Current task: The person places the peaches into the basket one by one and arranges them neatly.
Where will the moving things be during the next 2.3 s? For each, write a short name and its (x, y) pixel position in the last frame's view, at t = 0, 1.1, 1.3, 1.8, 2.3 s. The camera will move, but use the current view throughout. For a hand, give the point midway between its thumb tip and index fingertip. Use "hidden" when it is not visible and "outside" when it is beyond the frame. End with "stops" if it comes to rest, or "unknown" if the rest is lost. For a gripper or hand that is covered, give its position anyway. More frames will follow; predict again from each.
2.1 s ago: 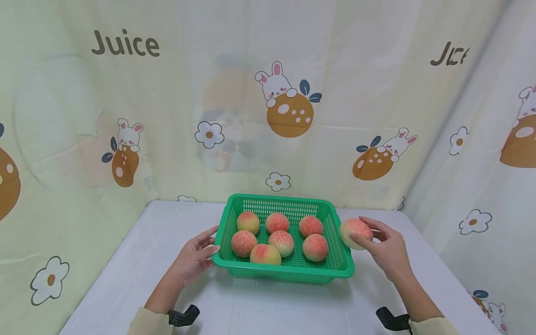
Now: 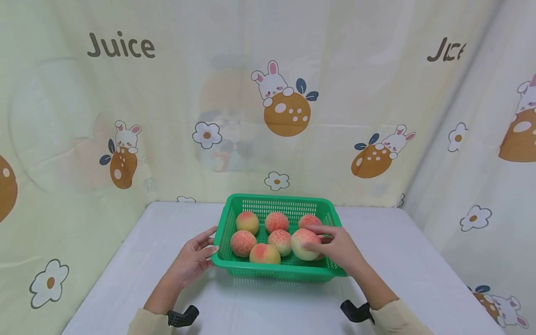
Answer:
pale yellow and pink peach: (306, 245) (300, 255) (300, 256) stops
right hand: (312, 233) (304, 244) (304, 246) (307, 245) (310, 237)

